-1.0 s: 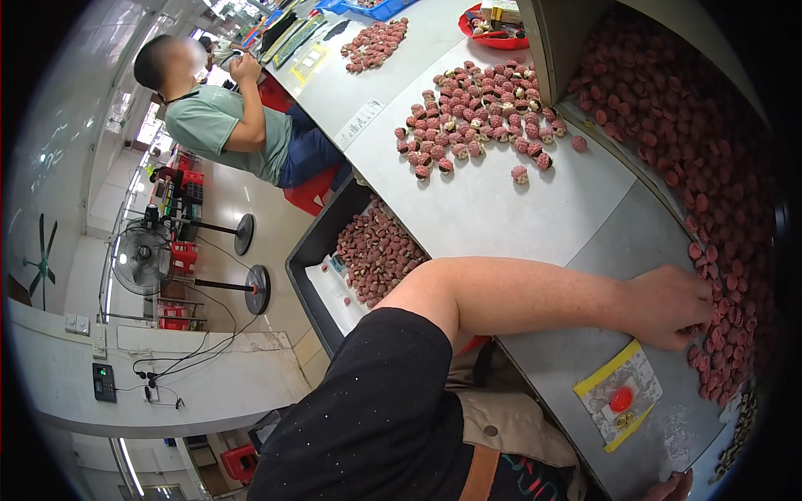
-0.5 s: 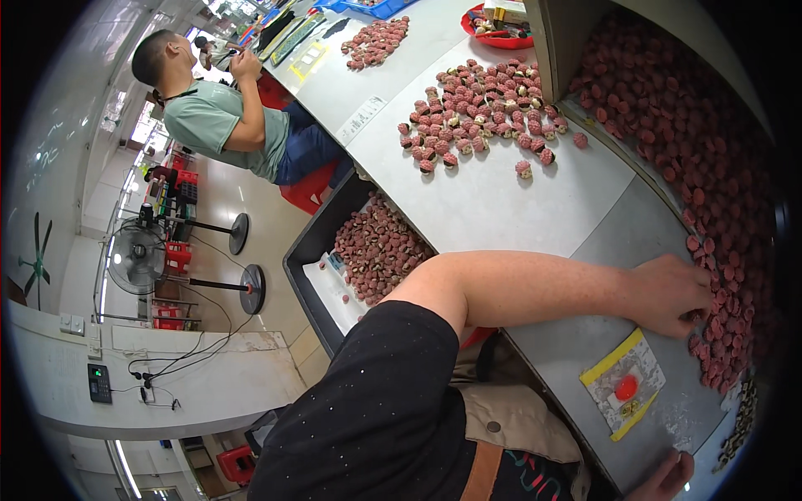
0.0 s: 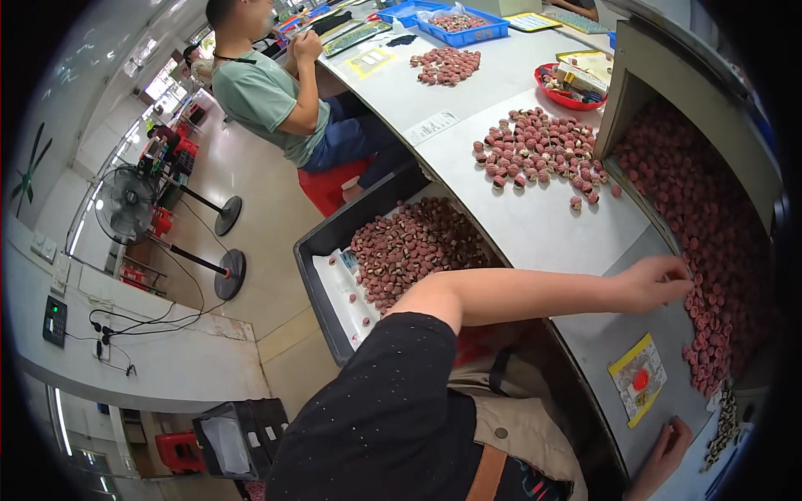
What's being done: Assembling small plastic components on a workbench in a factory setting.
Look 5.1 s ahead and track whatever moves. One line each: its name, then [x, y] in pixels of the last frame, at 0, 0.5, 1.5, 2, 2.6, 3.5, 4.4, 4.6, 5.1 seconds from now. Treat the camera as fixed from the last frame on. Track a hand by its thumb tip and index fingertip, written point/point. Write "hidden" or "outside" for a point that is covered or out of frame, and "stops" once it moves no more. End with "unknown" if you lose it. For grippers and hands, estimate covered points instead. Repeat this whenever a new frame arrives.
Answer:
left hand: [686, 293]/[684, 290] [656, 318]/[663, 326] [656, 328]/[667, 320] [652, 353]/[662, 352] [663, 339]/[671, 335] [652, 360]/[662, 354] [650, 362]/[662, 354] [651, 362]/[662, 353] [651, 372]/[663, 364]
right hand: [667, 426]/[674, 420] [665, 426]/[673, 417] [666, 408]/[678, 400] [660, 422]/[669, 414] [677, 389]/[688, 378] [667, 406]/[679, 395] [667, 407]/[676, 399] [668, 408]/[677, 397] [661, 422]/[673, 411]

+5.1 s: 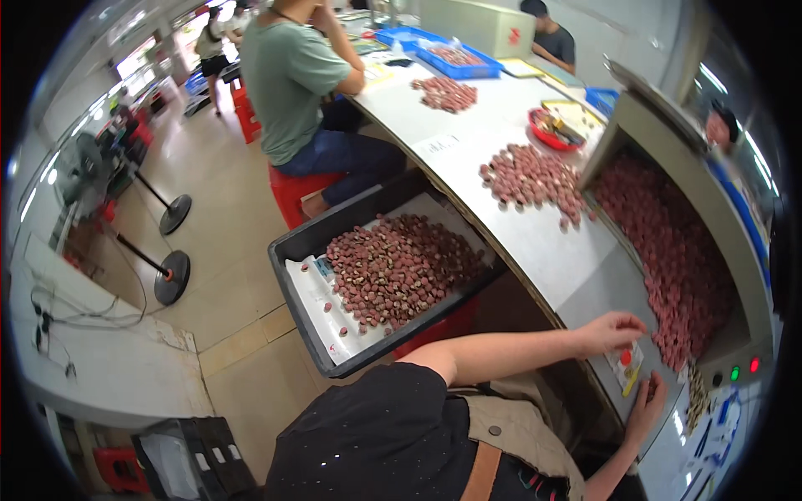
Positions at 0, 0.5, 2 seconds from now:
small cream and black plastic piece: [651, 364] [651, 364] [629, 344]
left hand: [635, 337]/[641, 332] [633, 311]/[638, 311] [633, 317]/[640, 314]
right hand: [646, 382]/[653, 372] [648, 383]/[660, 371] [632, 352]/[636, 342]

